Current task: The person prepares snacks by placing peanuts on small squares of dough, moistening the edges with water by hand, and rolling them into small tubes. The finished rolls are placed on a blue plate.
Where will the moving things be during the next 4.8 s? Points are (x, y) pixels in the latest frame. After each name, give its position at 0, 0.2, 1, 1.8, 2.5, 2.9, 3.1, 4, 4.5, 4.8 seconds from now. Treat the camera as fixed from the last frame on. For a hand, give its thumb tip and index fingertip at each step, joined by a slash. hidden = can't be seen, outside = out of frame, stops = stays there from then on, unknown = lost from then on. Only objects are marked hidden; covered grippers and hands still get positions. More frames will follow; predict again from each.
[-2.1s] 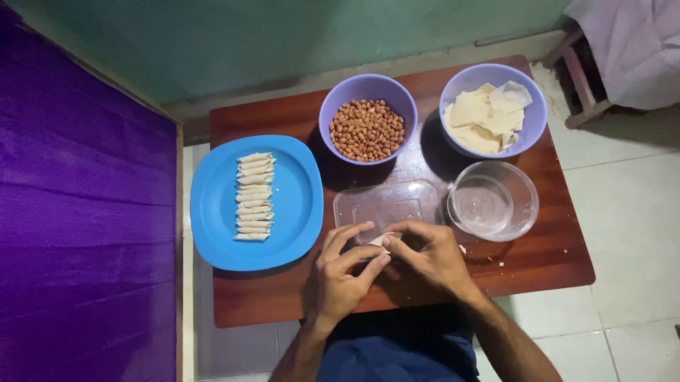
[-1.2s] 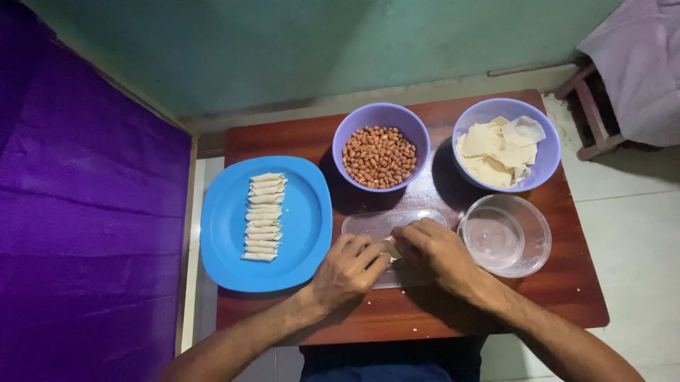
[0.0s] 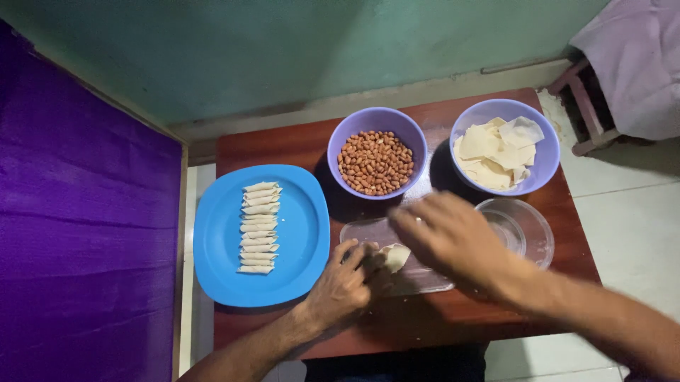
left hand: (374, 274)/(394, 266) (389, 277)/(388, 267) (388, 279)/(382, 266) (388, 277)/(382, 266) (387, 279)/(384, 265) (388, 283)/(384, 262) (388, 282)/(384, 264) (387, 279)/(383, 264) stops
right hand: (410, 234)/(392, 211) (382, 175)/(387, 178) (396, 160)/(390, 159) (374, 172)/(376, 175) (399, 152)/(408, 154) (397, 171)/(388, 175) (377, 156)/(389, 166) (373, 141)/(369, 148) (381, 146)/(364, 151) (374, 151)/(358, 150)

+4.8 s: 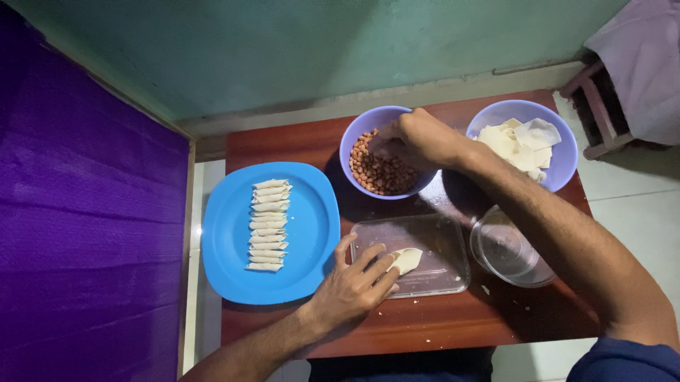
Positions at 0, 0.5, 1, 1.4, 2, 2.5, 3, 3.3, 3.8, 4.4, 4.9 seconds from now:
pinch of peanuts: hidden hidden hidden (409, 182) (406, 238) (405, 270) (409, 268) hidden hidden hidden hidden
right hand: (387, 151)/(370, 149) (393, 166)/(400, 172) (400, 154)/(406, 158) (419, 185)/(416, 186) (422, 269)/(421, 260) (420, 274)/(411, 271) (421, 283)/(411, 270) (419, 284)/(409, 274) (422, 283)/(413, 273) (419, 285)/(411, 275) (414, 278)/(409, 271)

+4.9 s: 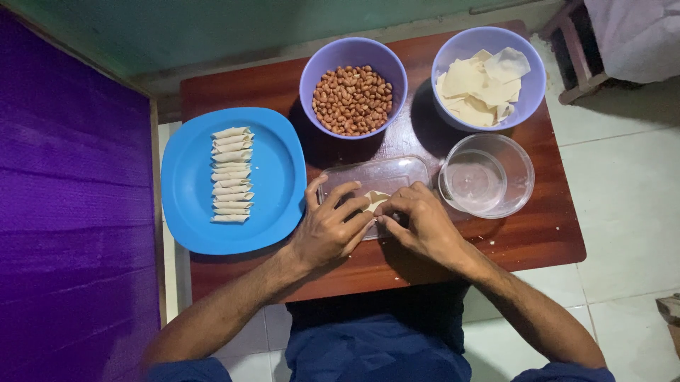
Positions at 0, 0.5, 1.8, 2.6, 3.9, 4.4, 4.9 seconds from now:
left hand: (373, 218)/(370, 217) (373, 217)/(370, 216) (373, 216)/(373, 209) (373, 211)/(372, 208) (371, 208)/(371, 204) (371, 208)/(372, 203) (372, 204)/(373, 199)
right hand: (383, 221)/(378, 214) (382, 227)/(375, 215) (380, 220)/(377, 213) (379, 219)/(378, 211) (384, 214)/(380, 205) (382, 210)/(375, 200) (380, 212)/(376, 200)

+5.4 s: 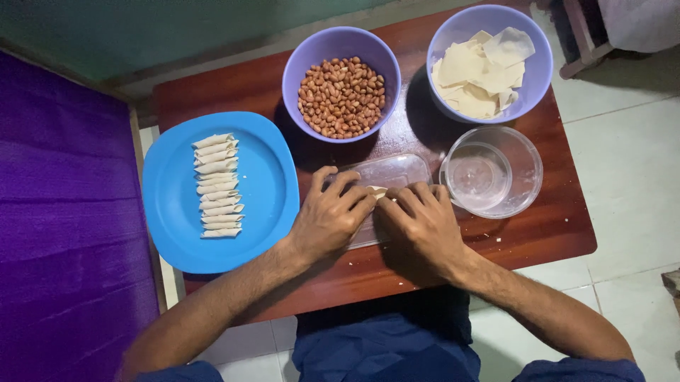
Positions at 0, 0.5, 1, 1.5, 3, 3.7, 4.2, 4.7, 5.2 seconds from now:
small dough square wrapper: (379, 194) (377, 192) (379, 192) (378, 189) (373, 189) (354, 189) (331, 180) (333, 181) (328, 178)
left hand: (372, 206)/(373, 199) (371, 203)/(370, 199) (372, 200)/(368, 195) (373, 197)/(365, 195) (369, 195)/(364, 192) (357, 213)/(361, 200) (339, 188)/(346, 185) (347, 189)/(344, 189) (343, 190)/(339, 188)
right hand: (381, 218)/(375, 205) (383, 211)/(375, 197) (381, 211)/(379, 199) (381, 206)/(377, 194) (386, 196)/(384, 190) (366, 192)/(367, 189) (348, 189)/(345, 185) (353, 182)/(347, 184) (339, 202)/(336, 183)

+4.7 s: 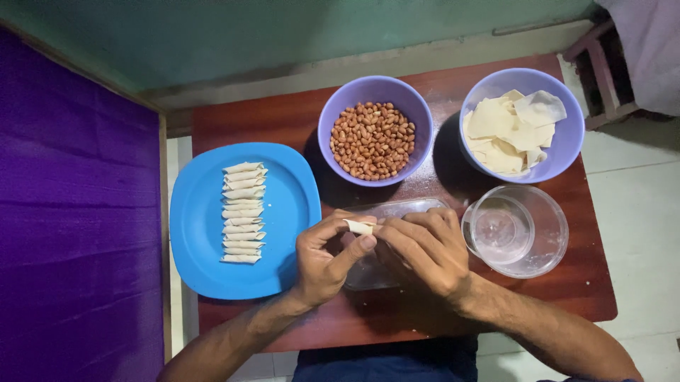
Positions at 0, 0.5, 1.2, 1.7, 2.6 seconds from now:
left hand: (374, 236)/(370, 234) (368, 234)/(363, 230) (369, 242)/(364, 238) (359, 232)/(364, 230) (372, 239)/(372, 234)
right hand: (381, 232)/(375, 233) (366, 251)/(365, 232) (371, 255)/(376, 233) (499, 271)/(496, 241) (392, 266)/(391, 266)

